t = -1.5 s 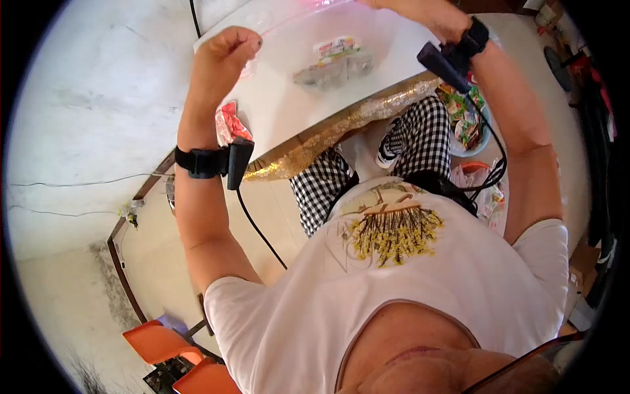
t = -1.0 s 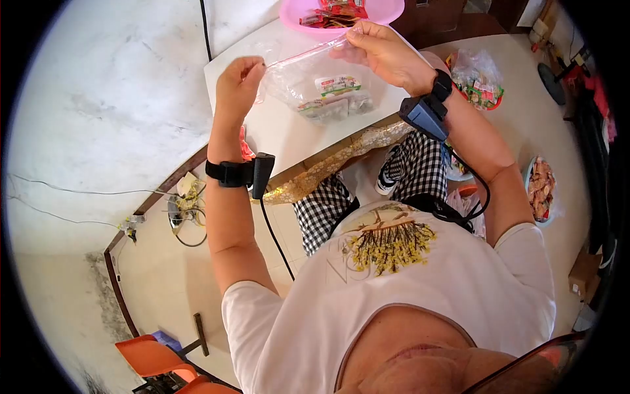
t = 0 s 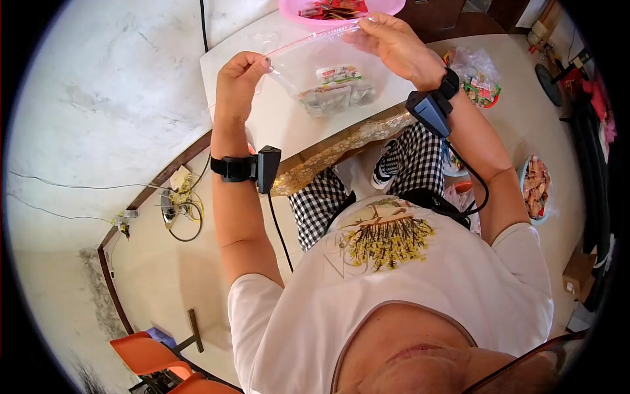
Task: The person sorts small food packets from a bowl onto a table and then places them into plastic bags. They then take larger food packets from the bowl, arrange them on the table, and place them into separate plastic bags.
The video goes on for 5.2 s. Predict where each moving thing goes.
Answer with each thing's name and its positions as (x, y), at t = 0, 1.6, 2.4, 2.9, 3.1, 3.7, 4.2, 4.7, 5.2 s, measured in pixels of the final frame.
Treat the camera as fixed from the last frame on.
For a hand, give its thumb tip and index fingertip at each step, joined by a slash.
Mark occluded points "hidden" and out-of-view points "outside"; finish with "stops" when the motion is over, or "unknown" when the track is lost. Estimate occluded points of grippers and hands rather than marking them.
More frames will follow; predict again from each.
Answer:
clear zip bag of green-and-white packets: (325, 74) (525, 166) (502, 290) (502, 290) (502, 290) (502, 290) (502, 290) (502, 290) hidden
red-and-white snack wrapper: (238, 141) (238, 141) (238, 141) (238, 141) (232, 130) (290, 109) (437, 80) (468, 136) hidden
left hand: (266, 60)/(267, 62) (311, 119)/(308, 110) (316, 123)/(313, 115) (310, 134)/(303, 118) (254, 148)/(232, 134) (271, 136)/(283, 107) (359, 116)/(357, 75) (321, 129)/(317, 102) (156, 199)/(149, 185)
right hand: (362, 22)/(355, 25) (540, 167)/(543, 176) (498, 242)/(498, 243) (514, 221)/(517, 222) (522, 161)/(525, 155) (383, 111)/(379, 97) (448, 95)/(439, 92) (472, 138)/(469, 141) (529, 167)/(529, 162)

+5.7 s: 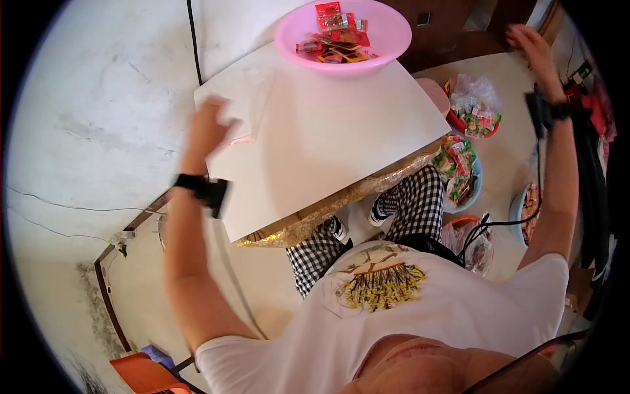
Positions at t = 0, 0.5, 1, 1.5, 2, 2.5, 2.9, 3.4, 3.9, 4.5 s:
red snack packet: hidden hidden hidden hidden hidden (338, 19) (342, 19) (332, 49) (316, 107) (317, 115)
red snack packet: hidden hidden hidden hidden hidden hidden hidden hidden (292, 85) (289, 102)
left hand: (229, 121)/(220, 101) (316, 142)/(300, 120) (312, 140)/(297, 118) stops
right hand: (517, 34)/(511, 30) (339, 13)/(341, 10) (358, 44)/(351, 29) (357, 47)/(351, 32) (349, 41)/(346, 33) (345, 25)/(344, 16) (332, 11)/(331, 9) outside (309, 88)/(307, 89) (314, 37)/(311, 34)

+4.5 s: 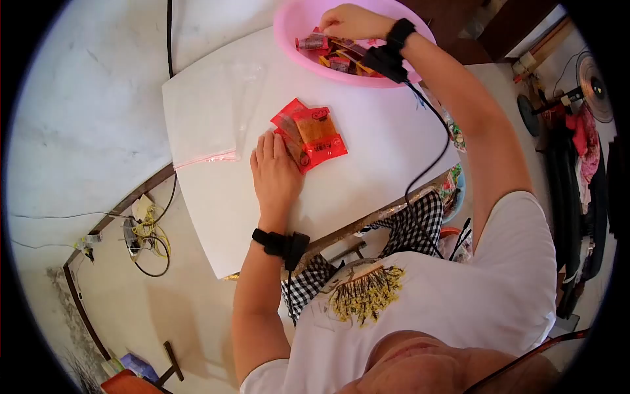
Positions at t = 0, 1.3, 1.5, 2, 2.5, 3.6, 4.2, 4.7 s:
red snack packet: (319, 134) (319, 134) (319, 134) (319, 134) hidden (295, 119) stops
red snack packet: (312, 42) (317, 47) (314, 38) (394, 8) (321, 123) (322, 111) stops
left hand: (287, 153)/(276, 133) (285, 156)/(278, 133) (286, 156)/(278, 132) (287, 156)/(279, 135) (288, 152)/(279, 138) (335, 173)/(332, 142) (66, 257)/(57, 244) (201, 158)/(202, 148)
right hand: (328, 37)/(321, 31) (333, 48)/(309, 41) (328, 34)/(315, 31) outside (342, 123)/(339, 105) (371, 179)/(379, 156) stops

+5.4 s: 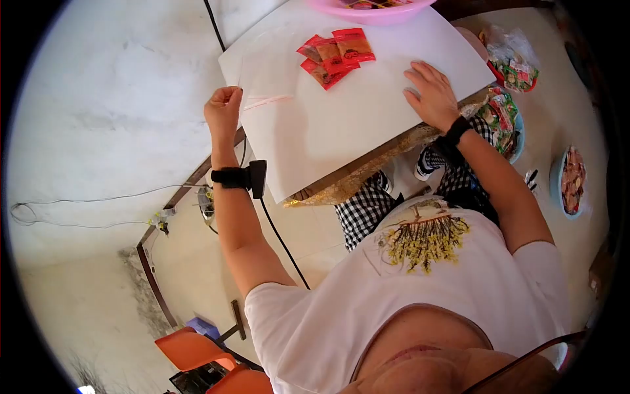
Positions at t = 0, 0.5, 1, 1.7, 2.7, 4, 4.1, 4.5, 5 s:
clear zip bag with red seal: (261, 67) (357, 93) (366, 105) (367, 101) (372, 94) (400, 89) (402, 85) (405, 86) (408, 87)
left hand: (239, 89)/(239, 91) (388, 121)/(384, 123) (401, 127)/(396, 129) (395, 117)/(393, 121) (403, 120)/(399, 118) (228, 57)/(217, 55) (299, 47)/(285, 48) (358, 55)/(335, 51) (364, 58)/(340, 48)
right hand: (411, 91)/(410, 73) (393, 114)/(390, 121) (408, 119)/(400, 127) (408, 116)/(401, 123) (420, 119)/(423, 101) (437, 119)/(435, 114) (434, 121)/(432, 117) (432, 131)/(428, 126) (432, 133)/(430, 129)

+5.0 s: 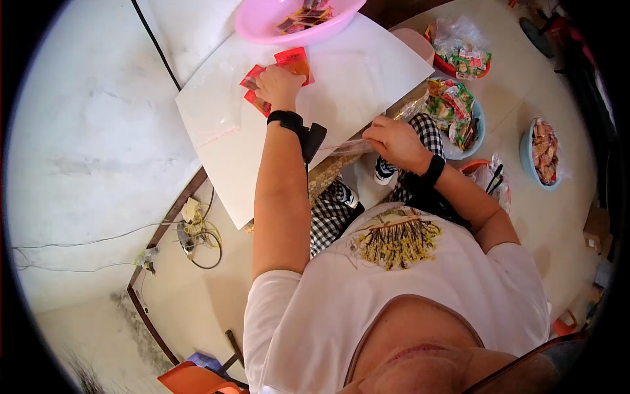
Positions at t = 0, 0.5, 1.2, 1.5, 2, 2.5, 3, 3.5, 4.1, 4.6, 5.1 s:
clear zip bag with red seal: (345, 100) (330, 101) (329, 102) (332, 99) (322, 104) (319, 111) (325, 107) (332, 102) (336, 98) (331, 98) (322, 102)
red snack packet: (274, 72) (264, 86) (272, 127) (260, 147) (316, 166) (324, 154) (328, 120) (327, 109) (322, 93) (311, 80) (310, 82)
left hand: (301, 79)/(278, 74) (263, 94)/(261, 96) (263, 138)/(254, 117) (259, 150)/(249, 150) (302, 169)/(308, 166) (310, 160)/(318, 156) (319, 133)/(323, 131) (337, 150)/(336, 145) (342, 116)/(337, 93) (330, 92)/(325, 80) (336, 162)/(337, 153)
right hand: (371, 141)/(370, 138) (371, 138)/(370, 136) (367, 136)/(367, 134) (364, 132)/(364, 130) (350, 138)/(349, 134) (339, 143)/(341, 140) (337, 153)/(335, 150) (345, 148)/(345, 143) (352, 141)/(352, 137) (351, 142)/(350, 138) (355, 138)/(352, 133)

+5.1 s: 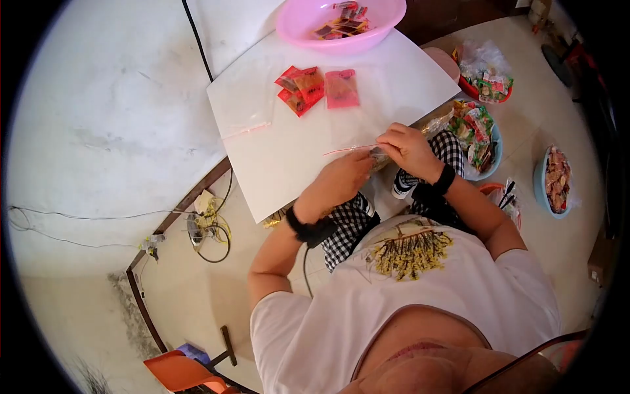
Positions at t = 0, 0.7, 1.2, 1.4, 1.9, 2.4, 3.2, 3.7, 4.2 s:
red snack packet: (308, 85) (308, 81) (279, 118) (301, 169) (358, 140) (376, 90) stops
red snack packet: (287, 79) (287, 79) (287, 79) (287, 79) (287, 79) (287, 79) (287, 79) (287, 79) (301, 72)
left hand: (363, 167)/(365, 159) (306, 93)/(292, 91) (269, 136)/(274, 132) (282, 177)/(291, 174) (342, 149)/(351, 144) (365, 100)/(368, 96) (373, 140)/(376, 123) (296, 93)/(282, 102) (302, 82)/(288, 84)

